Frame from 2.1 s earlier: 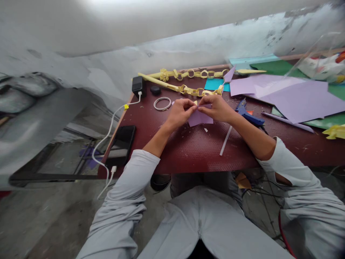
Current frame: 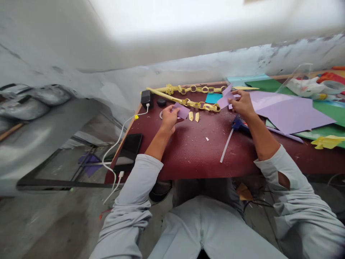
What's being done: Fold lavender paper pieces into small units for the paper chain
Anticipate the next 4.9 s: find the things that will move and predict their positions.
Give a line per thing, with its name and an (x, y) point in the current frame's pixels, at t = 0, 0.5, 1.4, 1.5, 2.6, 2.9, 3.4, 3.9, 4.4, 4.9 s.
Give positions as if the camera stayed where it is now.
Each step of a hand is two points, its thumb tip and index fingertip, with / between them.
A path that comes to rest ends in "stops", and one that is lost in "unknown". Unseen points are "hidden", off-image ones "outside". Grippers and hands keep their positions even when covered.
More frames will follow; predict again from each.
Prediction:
small lavender paper piece: (182, 111) (194, 114) (201, 113) (200, 112) (207, 115) (207, 116) (206, 116) (207, 115) (206, 118) (204, 114)
left hand: (180, 109)/(180, 108) (192, 111)/(190, 111) (201, 111)/(198, 110) (201, 111)/(199, 110) (206, 123)/(205, 115) (206, 123)/(205, 116) (205, 121)/(204, 114) (207, 121)/(204, 114) (206, 122)/(204, 116) (205, 119)/(200, 116)

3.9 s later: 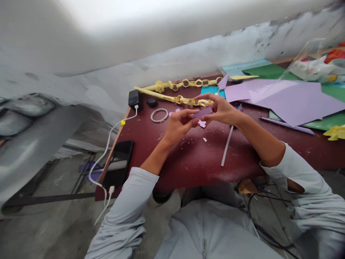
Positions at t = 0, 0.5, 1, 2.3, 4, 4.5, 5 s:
small lavender paper piece: (202, 113) (201, 116) (199, 111) (194, 109) hidden (168, 101) (175, 101)
left hand: (202, 120)/(199, 112) (202, 121)/(199, 114) (200, 118)/(194, 114) (194, 116)/(191, 108) unknown
right hand: (200, 121)/(196, 99) (201, 122)/(196, 101) (197, 119)/(196, 112) (203, 105)/(208, 105) (118, 158)/(115, 153) (124, 144)/(125, 140) (130, 144)/(128, 132)

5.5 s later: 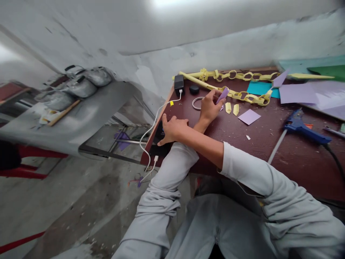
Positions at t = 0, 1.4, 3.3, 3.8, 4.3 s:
small lavender paper piece: (222, 96) (226, 99) (230, 96) (236, 97) (237, 95)
left hand: (225, 99)/(224, 96) (228, 103)/(227, 99) (235, 98)/(232, 94) (240, 104)/(237, 98) (241, 102)/(238, 97)
right hand: (159, 145)/(165, 115) (169, 124)/(160, 120) (231, 100)/(232, 101) (233, 98)/(232, 101) (234, 95)/(234, 101)

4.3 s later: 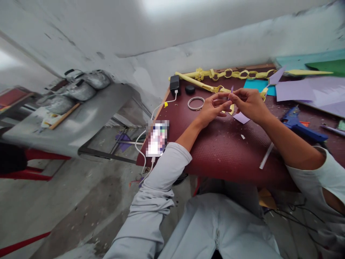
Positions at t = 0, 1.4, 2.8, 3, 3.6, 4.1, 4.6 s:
small lavender paper piece: (231, 94) (228, 105) (228, 107) (228, 108) (229, 109) (230, 112) (232, 113)
left hand: (234, 101)/(232, 96) (229, 98)/(222, 98) (227, 94)/(223, 98) (227, 99)/(222, 98) (230, 103)/(223, 97) (231, 102)/(224, 98) (233, 105)/(226, 101)
right hand: (227, 94)/(229, 100) (227, 102)/(233, 102) (228, 99)/(229, 99) (227, 100)/(229, 101) stops

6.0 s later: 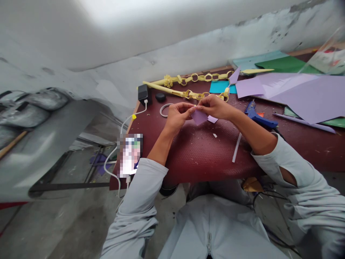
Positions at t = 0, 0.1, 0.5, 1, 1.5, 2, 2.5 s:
right hand: (192, 110)/(199, 114) (193, 110)/(199, 113) (193, 111)/(198, 113) (194, 114)/(199, 115) (197, 111)/(200, 114) (169, 129)/(170, 130) (133, 165)/(131, 172)

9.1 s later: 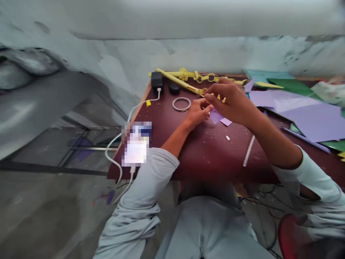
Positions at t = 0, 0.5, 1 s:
small lavender paper piece: (216, 116) (224, 123) (226, 126)
left hand: (217, 106)/(213, 109) (225, 116)/(223, 113) (230, 119)/(222, 119)
right hand: (204, 99)/(203, 102) (225, 114)/(228, 119) (225, 119)/(229, 122)

